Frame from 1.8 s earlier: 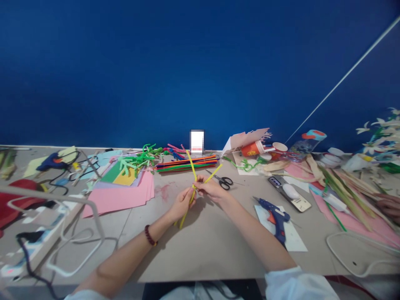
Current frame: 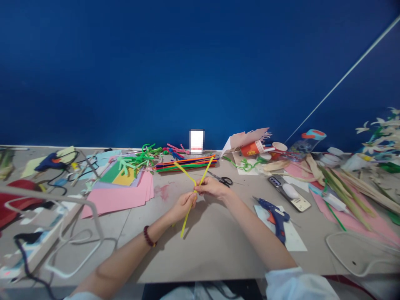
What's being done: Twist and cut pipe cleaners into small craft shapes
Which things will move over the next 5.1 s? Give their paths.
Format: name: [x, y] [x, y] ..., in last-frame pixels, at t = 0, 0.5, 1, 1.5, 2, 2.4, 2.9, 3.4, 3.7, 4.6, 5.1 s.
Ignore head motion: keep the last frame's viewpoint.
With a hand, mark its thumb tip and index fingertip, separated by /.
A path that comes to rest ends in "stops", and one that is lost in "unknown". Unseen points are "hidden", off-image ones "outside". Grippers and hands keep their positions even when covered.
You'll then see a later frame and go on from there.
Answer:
black-handled scissors: [223, 180] [223, 180] [223, 180] [223, 180] [223, 180] [216, 176] [219, 173] [214, 173] [200, 178] [196, 179] [201, 178]
left hand: [196, 193]/[193, 204] [195, 192]/[192, 202] [196, 192]/[197, 199] [195, 190]/[195, 195] [195, 189]/[195, 192] [195, 194]/[192, 193] [199, 203]/[201, 193] [203, 209]/[202, 191] stops
right hand: [194, 189]/[195, 190] [191, 186]/[195, 186] [192, 186]/[195, 188] [189, 188]/[191, 189] [193, 182]/[194, 185] [212, 178]/[214, 175] [218, 174]/[217, 175] [214, 160]/[212, 165] [199, 163]/[200, 172] [193, 168]/[197, 175] [200, 164]/[201, 171]

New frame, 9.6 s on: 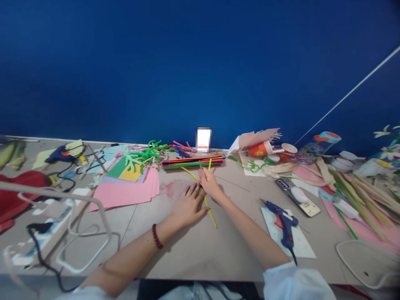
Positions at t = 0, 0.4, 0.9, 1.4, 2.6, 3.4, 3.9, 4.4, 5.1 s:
black-handled scissors: [202, 177] [202, 176] [212, 174] [208, 177] [207, 180] [210, 180] [207, 180] [205, 178] [209, 181]

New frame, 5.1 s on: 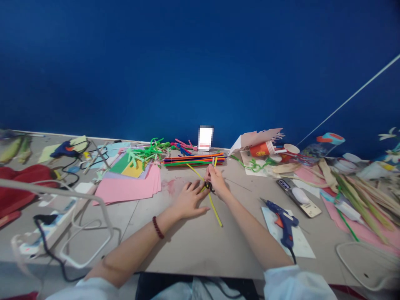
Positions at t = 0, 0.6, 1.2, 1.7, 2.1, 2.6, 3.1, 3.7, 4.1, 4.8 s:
black-handled scissors: [210, 179] [207, 178] [211, 178] [208, 177] [210, 179] [209, 179] [207, 177] [207, 177] [212, 178] [228, 171]
left hand: [208, 209]/[211, 189] [208, 209]/[211, 190] [208, 209]/[211, 189] [208, 209]/[211, 190] [208, 209]/[211, 189] [208, 209]/[211, 189] [208, 209]/[211, 189] [208, 209]/[211, 189] [208, 209]/[212, 190] [204, 194]/[206, 192]
right hand: [210, 164]/[209, 173] [205, 165]/[205, 175] [211, 162]/[210, 171] [205, 167]/[206, 176] [210, 164]/[209, 173] [209, 164]/[208, 173] [206, 166]/[206, 176] [204, 166]/[204, 175] [211, 160]/[208, 171] [228, 170]/[228, 172]

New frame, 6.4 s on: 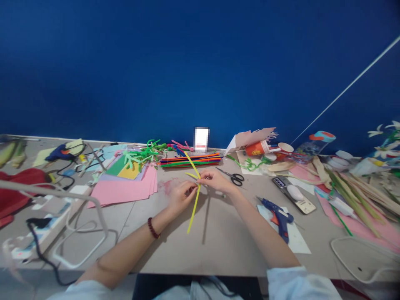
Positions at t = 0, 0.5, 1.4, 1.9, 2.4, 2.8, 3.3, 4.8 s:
twisted yellow pipe cleaners: [199, 182] [200, 182] [201, 178] [219, 165] [202, 176] [196, 183] [195, 184] [197, 179]
left hand: [197, 188]/[198, 190] [199, 186]/[200, 190] [196, 182]/[194, 186] [190, 181]/[186, 171] [195, 185]/[199, 178] [195, 182]/[194, 187] stops
right hand: [197, 181]/[202, 184] [196, 177]/[201, 180] [199, 175]/[204, 177] [218, 161]/[221, 164] [202, 174]/[203, 176] [195, 181]/[197, 181] [195, 182]/[198, 183] [198, 174]/[199, 176]

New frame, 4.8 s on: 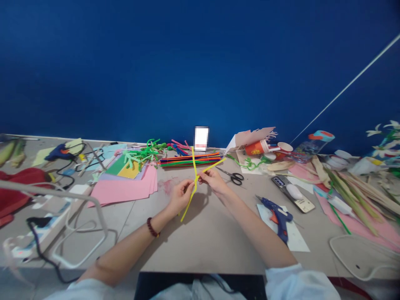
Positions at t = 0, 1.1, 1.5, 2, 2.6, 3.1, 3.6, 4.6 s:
twisted yellow pipe cleaners: [197, 178] [191, 179] [189, 179] [188, 180] [191, 182] stops
left hand: [195, 184]/[195, 188] [189, 175]/[193, 177] [188, 174]/[193, 171] [190, 175]/[195, 178] [192, 177]/[190, 179] [194, 179]/[190, 182] [192, 178]/[189, 183] [188, 175]/[185, 181]
right hand: [198, 173]/[199, 175] [197, 181]/[194, 182] [194, 181]/[191, 182] [191, 181]/[192, 181] [191, 179]/[195, 180] [193, 180]/[196, 180] [192, 181]/[196, 181] [196, 176]/[199, 180]

